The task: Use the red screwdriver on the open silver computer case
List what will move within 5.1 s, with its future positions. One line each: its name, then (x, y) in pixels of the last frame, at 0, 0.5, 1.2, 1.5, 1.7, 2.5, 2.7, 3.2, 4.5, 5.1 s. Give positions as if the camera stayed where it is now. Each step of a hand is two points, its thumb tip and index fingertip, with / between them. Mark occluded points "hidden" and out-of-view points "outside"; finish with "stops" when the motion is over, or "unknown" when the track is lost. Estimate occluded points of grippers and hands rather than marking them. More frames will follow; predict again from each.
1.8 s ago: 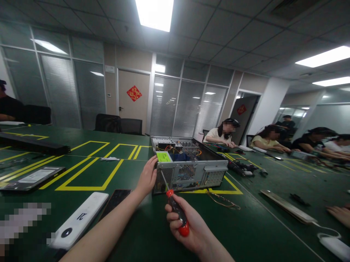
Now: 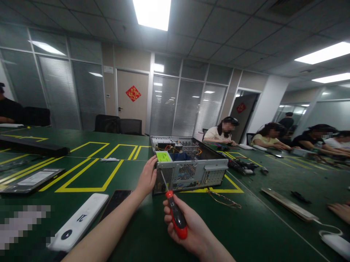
red and black screwdriver: (172, 205) (177, 205) (186, 203) (186, 202) (188, 199) (184, 198) (189, 195) (180, 198) (165, 225) (166, 224)
right hand: (173, 194)/(166, 201) (179, 194)/(172, 201) (188, 194)/(180, 198) (187, 194)/(181, 199) (193, 198)/(182, 194) (195, 210)/(180, 194) (198, 198)/(187, 203) (191, 214)/(176, 196) (165, 221)/(160, 234) (167, 220)/(161, 233)

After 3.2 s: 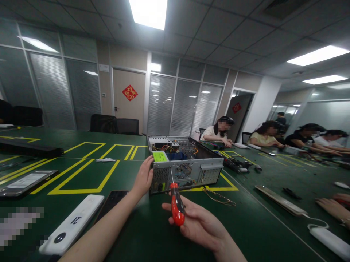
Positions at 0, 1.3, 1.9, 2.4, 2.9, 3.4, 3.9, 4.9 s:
red and black screwdriver: (176, 196) (162, 224) (162, 222) (161, 223) (155, 224) (155, 224) (162, 218) (156, 221)
right hand: (186, 212)/(172, 194) (162, 220)/(156, 233) (163, 219)/(157, 232) (160, 220)/(156, 227) (156, 242)/(152, 231) (161, 240)/(152, 223) (160, 221)/(159, 225) (157, 237)/(150, 232)

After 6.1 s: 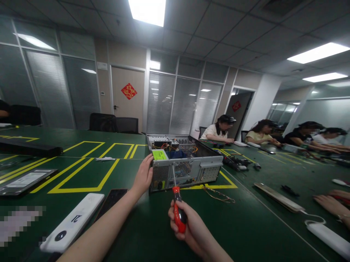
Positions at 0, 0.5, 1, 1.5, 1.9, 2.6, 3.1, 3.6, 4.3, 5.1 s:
red and black screwdriver: (178, 200) (175, 202) (181, 198) (185, 197) (186, 197) (183, 199) (183, 199) (185, 198) (165, 223) (165, 220)
right hand: (177, 199)/(172, 204) (175, 201)/(170, 206) (183, 193)/(179, 202) (188, 191)/(186, 198) (188, 191)/(188, 199) (185, 192)/(177, 197) (185, 192)/(177, 197) (186, 192)/(181, 196) (166, 214)/(159, 227) (167, 211)/(160, 222)

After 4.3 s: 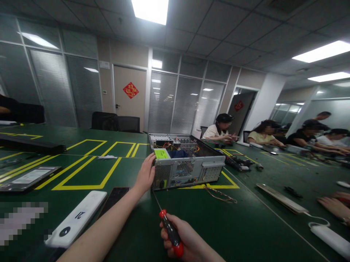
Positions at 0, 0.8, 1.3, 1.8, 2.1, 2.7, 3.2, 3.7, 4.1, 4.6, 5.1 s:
right hand: (168, 213)/(160, 225) (169, 210)/(162, 220) (166, 210)/(161, 219) (167, 210)/(164, 218) (169, 210)/(160, 218) (169, 208)/(163, 218) (169, 210)/(160, 219) (169, 209)/(160, 217) (166, 213)/(158, 215) (167, 209)/(163, 216) (168, 209)/(159, 215)

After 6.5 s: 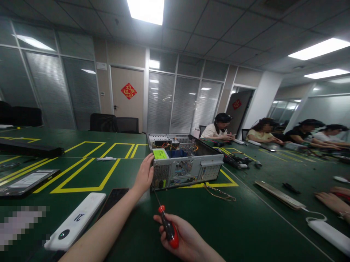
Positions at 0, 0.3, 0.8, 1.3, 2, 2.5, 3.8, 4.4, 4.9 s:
red and black screwdriver: (165, 218) (165, 217) (166, 216) (166, 218) (173, 205) (171, 201) (163, 200) (167, 199) (167, 197)
right hand: (164, 213)/(158, 215) (166, 213)/(157, 215) (168, 209)/(160, 215) (162, 215)/(163, 214) (174, 200)/(172, 202) (171, 196)/(169, 198) (169, 205)/(159, 194) (179, 217)/(164, 193) (174, 207)/(165, 208)

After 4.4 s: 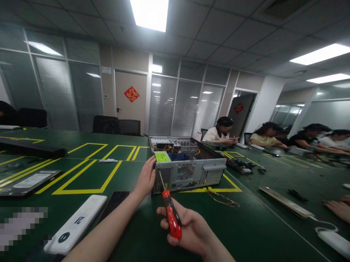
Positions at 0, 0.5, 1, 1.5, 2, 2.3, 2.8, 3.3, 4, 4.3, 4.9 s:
red and black screwdriver: (168, 204) (169, 202) (160, 205) (167, 204) (160, 205) (169, 204) (164, 205) (167, 206) (188, 220) (188, 219) (185, 223)
right hand: (181, 223)/(166, 198) (176, 212)/(167, 213) (174, 238)/(155, 207) (172, 215)/(164, 216) (169, 221)/(156, 208) (172, 208)/(166, 213) (168, 209)/(158, 206) (170, 209)/(162, 210) (194, 223)/(187, 226) (193, 221)/(186, 225) (186, 223)/(181, 225)

